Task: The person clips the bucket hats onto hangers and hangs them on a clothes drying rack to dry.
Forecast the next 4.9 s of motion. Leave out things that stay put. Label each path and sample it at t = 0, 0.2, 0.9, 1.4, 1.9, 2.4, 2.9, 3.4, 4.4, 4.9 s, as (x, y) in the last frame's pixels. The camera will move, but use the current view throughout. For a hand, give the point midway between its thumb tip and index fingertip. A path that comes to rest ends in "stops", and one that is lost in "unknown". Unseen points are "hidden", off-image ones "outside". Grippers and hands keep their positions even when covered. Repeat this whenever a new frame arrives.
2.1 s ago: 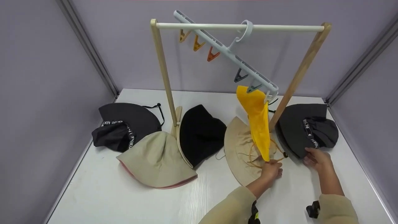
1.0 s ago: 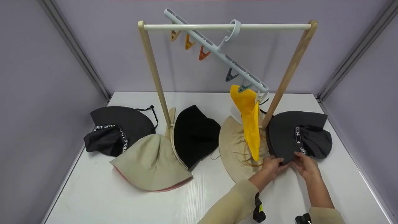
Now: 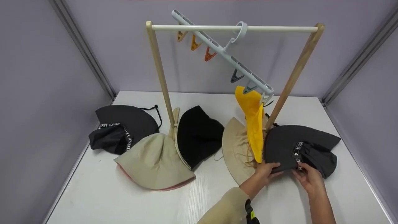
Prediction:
dark gray bucket hat with lettered band: (298, 149) (297, 152) (290, 158) (286, 165) (281, 168) (278, 172) (280, 176) (287, 170) (264, 179) (252, 173)
left hand: (273, 162) (275, 166) (261, 169) (260, 179) (261, 175) (260, 172) (259, 175) (258, 171) (237, 173) (239, 163)
right hand: (299, 162) (304, 163) (303, 170) (292, 174) (278, 173) (271, 177) (281, 187) (317, 170) (284, 172) (260, 162)

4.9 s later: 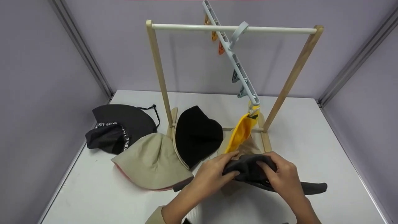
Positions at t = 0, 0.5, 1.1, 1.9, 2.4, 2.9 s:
dark gray bucket hat with lettered band: (251, 172) (240, 168) (235, 173) (238, 175) (235, 171) (223, 162)
yellow bucket hat: (243, 129) (243, 129) (243, 129) (245, 134) (263, 125) (274, 122)
pale blue hanger with colored clips: (229, 50) (229, 50) (229, 50) (230, 50) (231, 53) (238, 56)
left hand: (238, 163) (230, 160) (224, 163) (225, 165) (219, 162) (208, 152)
right hand: (258, 162) (241, 157) (242, 152) (246, 127) (265, 123) (278, 118)

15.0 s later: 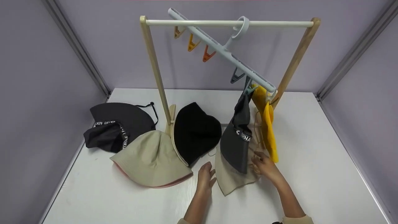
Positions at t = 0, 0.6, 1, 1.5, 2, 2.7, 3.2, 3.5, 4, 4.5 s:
beige bucket hat: (243, 175) (243, 162) (242, 162) (241, 164) (238, 163) (234, 165) (231, 164) (231, 163) (228, 171) (225, 173)
left hand: (208, 163) (219, 172) (225, 176) (221, 177) (217, 175) (232, 175) (224, 166) (222, 163) stops
right hand: (252, 155) (244, 166) (251, 166) (261, 168) (257, 163) (244, 168) (241, 167) (245, 163) (239, 164) (240, 168)

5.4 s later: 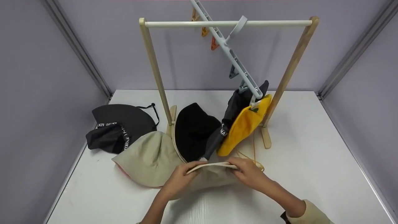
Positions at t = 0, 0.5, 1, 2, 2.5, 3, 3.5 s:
beige bucket hat: (211, 176) (206, 175) (193, 150) (181, 119) (186, 122) (198, 120) (206, 117)
left hand: (204, 167) (192, 167) (177, 147) (166, 115) (175, 115) (189, 113) (193, 113)
right hand: (227, 169) (218, 161) (205, 135) (188, 99) (194, 99) (207, 98) (220, 91)

